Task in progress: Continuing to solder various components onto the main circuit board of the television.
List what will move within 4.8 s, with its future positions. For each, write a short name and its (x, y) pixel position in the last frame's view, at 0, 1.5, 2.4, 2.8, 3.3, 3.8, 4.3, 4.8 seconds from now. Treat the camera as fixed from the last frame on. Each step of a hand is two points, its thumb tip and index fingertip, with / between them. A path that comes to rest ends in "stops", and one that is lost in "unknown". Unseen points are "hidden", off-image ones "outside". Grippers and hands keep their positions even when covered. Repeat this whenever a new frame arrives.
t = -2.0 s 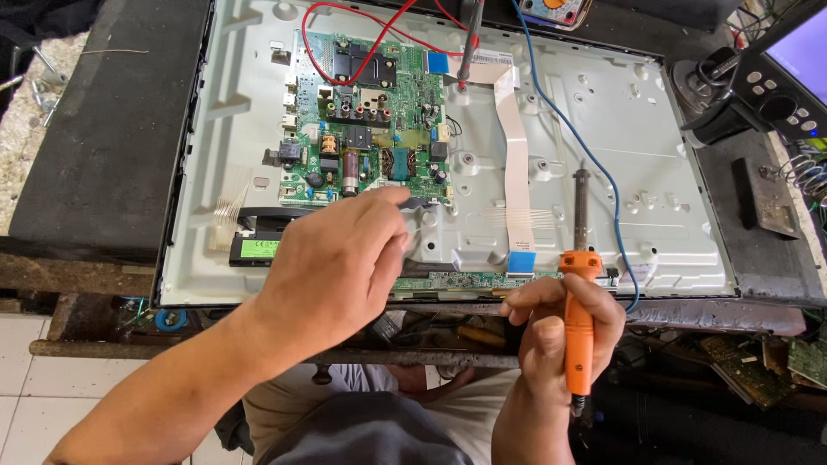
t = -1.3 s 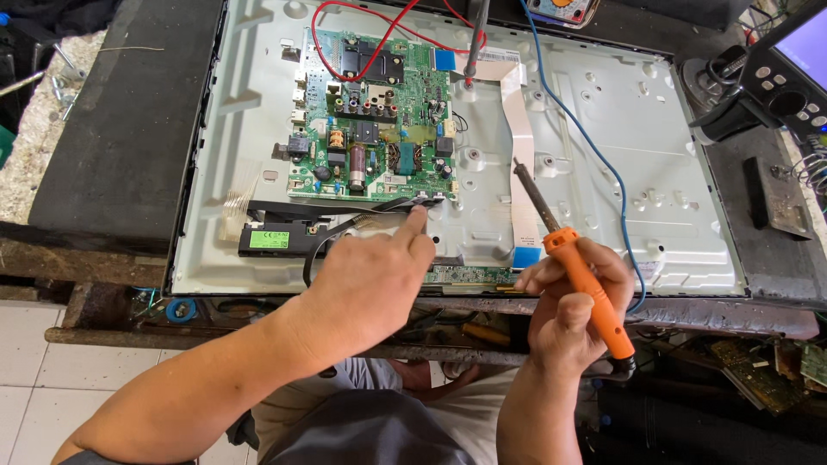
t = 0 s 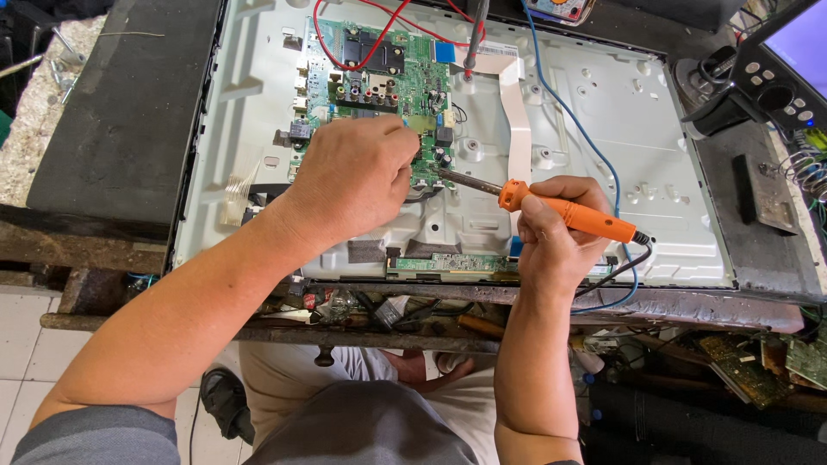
small blue spool of solder wire: hidden hidden hidden hidden hidden (357, 98) (377, 140) (388, 157)
left hand: (399, 163)/(392, 172) (416, 170)/(413, 175) (420, 170)/(420, 173) (420, 167)/(423, 167) (363, 90)/(360, 95) (389, 108)/(377, 107) (400, 151)/(389, 150) (406, 158)/(395, 166)
right hand: (530, 197)/(538, 188) (527, 186)/(539, 186) (518, 184)/(531, 181) (517, 189)/(528, 182) (524, 192)/(531, 190) (524, 196)/(532, 191) (531, 191)/(537, 190) (532, 183)/(537, 189)

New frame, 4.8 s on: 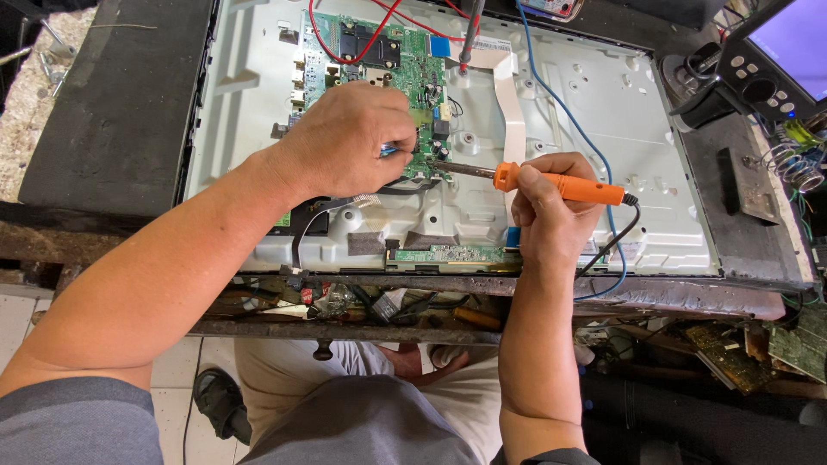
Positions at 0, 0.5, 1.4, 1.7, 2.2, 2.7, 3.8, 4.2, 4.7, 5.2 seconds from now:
small blue spool of solder wire: (386, 149) (392, 154) (394, 154) (395, 154) (395, 155) (399, 160) (377, 120) (375, 121) (383, 141) (394, 169)
left hand: (404, 149)/(393, 158) (404, 155)/(397, 159) (405, 152)/(395, 160) (405, 153)/(396, 160) (406, 152)/(398, 161) (403, 153)/(395, 162) (394, 106)/(392, 112) (390, 113)/(386, 109) (403, 132)/(395, 135) (405, 158)/(399, 164)

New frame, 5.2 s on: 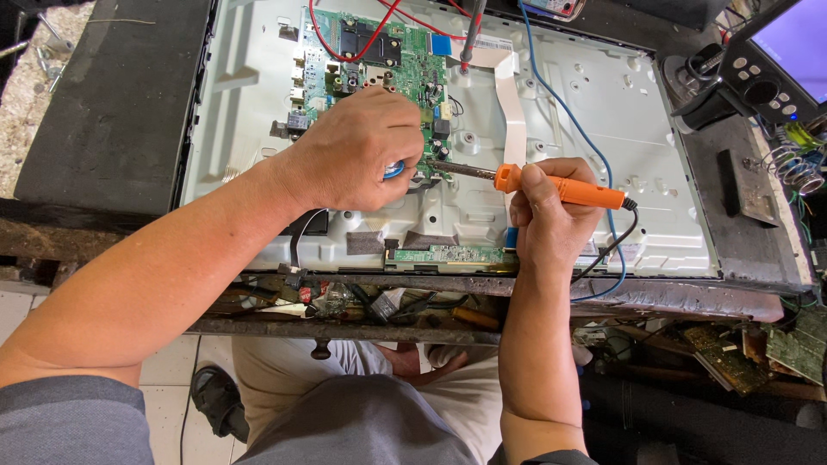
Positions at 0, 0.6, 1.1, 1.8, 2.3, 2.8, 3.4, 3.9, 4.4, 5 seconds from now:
small blue spool of solder wire: (393, 169) (395, 178) (397, 176) (391, 162) (382, 139) (383, 145) (388, 151) (401, 163) stops
left hand: (405, 158)/(398, 164) (411, 168)/(396, 174) (412, 167)/(398, 173) (409, 154)/(399, 162) (407, 133)/(393, 132) (410, 141)/(397, 143) (410, 148)/(403, 150) (415, 155)/(409, 158) stops

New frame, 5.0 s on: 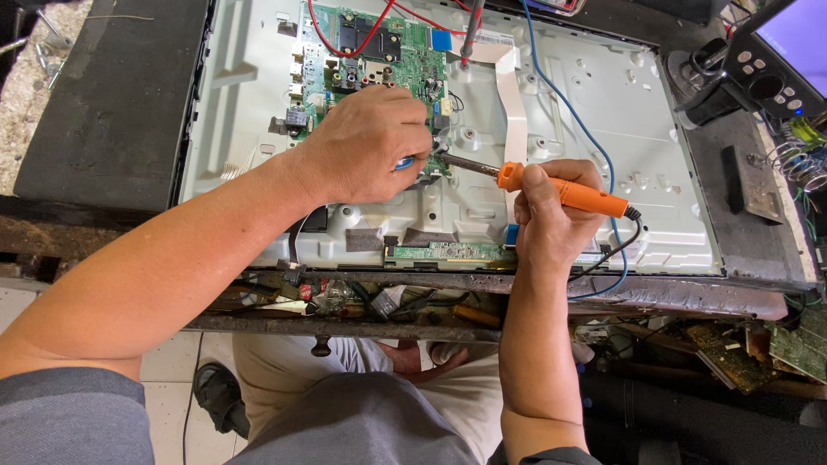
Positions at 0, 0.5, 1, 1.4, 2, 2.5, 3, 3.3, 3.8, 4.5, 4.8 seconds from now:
small blue spool of solder wire: (403, 163) (394, 150) (388, 146) (388, 148) (389, 149) (388, 150) (388, 150) (392, 153) (393, 158) (399, 162) (401, 162)
left hand: (421, 154)/(410, 158) (415, 142)/(402, 144) (411, 139)/(399, 138) (412, 141)/(397, 140) (412, 142)/(397, 142) (409, 144)/(398, 143) (411, 145)/(398, 144) (420, 151)/(407, 148) (417, 159)/(404, 155) (421, 158)/(401, 162) (423, 154)/(401, 161)

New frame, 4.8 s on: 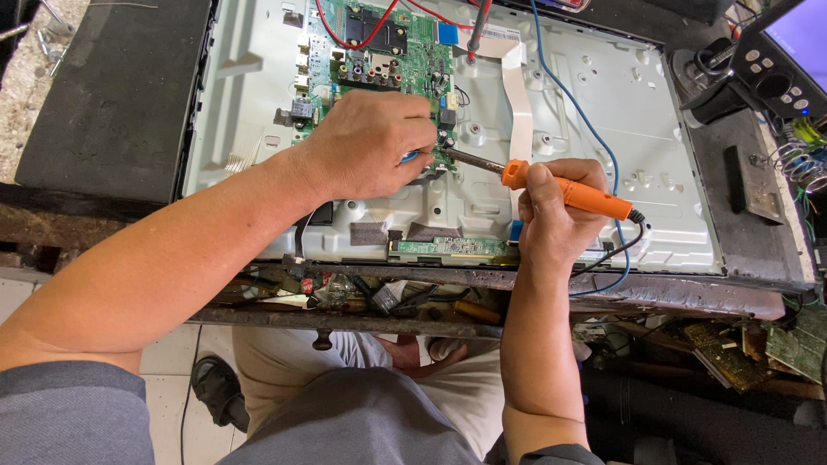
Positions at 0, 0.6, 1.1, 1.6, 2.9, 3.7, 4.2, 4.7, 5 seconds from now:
orange soldering iron: (536, 182) (537, 336) (534, 355) (565, 163) (542, 128) (541, 129) (542, 134) (541, 143) (540, 144)
small blue spool of solder wire: (408, 156) (391, 129) (390, 126) (392, 135) (394, 148) (397, 152) stops
left hand: (431, 149)/(409, 155) (416, 126)/(402, 121) (412, 119)/(401, 123) (414, 136)/(402, 133) (417, 148)/(405, 146) stops
right hand: (539, 168)/(544, 169) (516, 336)/(529, 321) (504, 372)/(504, 347) (560, 143)/(569, 159) (534, 112)/(542, 127) (533, 113)/(540, 129) (533, 121)/(539, 131) (534, 130)/(539, 140) (532, 132)/(539, 144)

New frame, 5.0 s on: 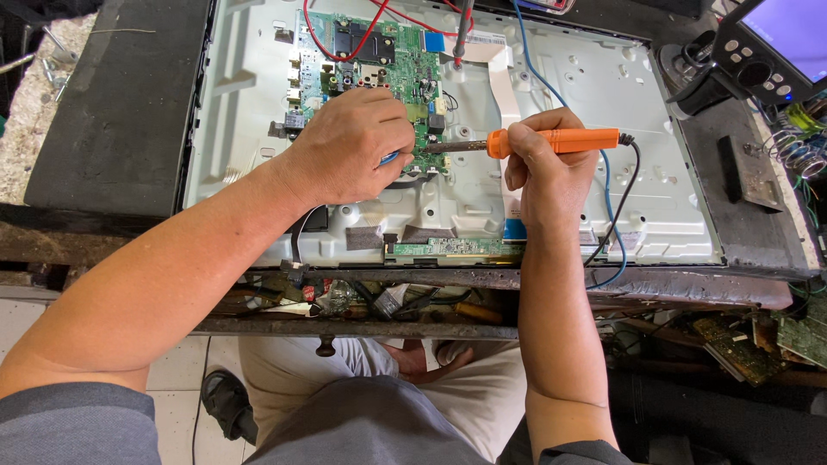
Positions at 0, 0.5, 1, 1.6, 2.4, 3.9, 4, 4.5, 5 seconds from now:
orange soldering iron: (523, 142) (522, 143) (521, 143) (520, 145) (519, 154) (513, 169) (513, 169) (516, 171) (507, 184)
small blue spool of solder wire: (389, 158) (391, 159) (386, 151) (376, 133) (376, 130) hidden hidden hidden hidden
left hand: (406, 154)/(396, 151) (408, 149)/(397, 154) (409, 146)/(396, 143) (392, 113)/(386, 120) (398, 115)/(390, 119) (409, 126)/(402, 135) (403, 129)/(398, 138) (404, 123)/(403, 132) (411, 120)/(400, 128)
right hand: (515, 131)/(523, 142) (518, 130)/(516, 132) (516, 129)/(517, 131) (514, 130)/(521, 142) (511, 138)/(519, 149) (502, 155)/(507, 168) (500, 154)/(505, 167) (501, 159)/(506, 168) (490, 175)/(499, 175)

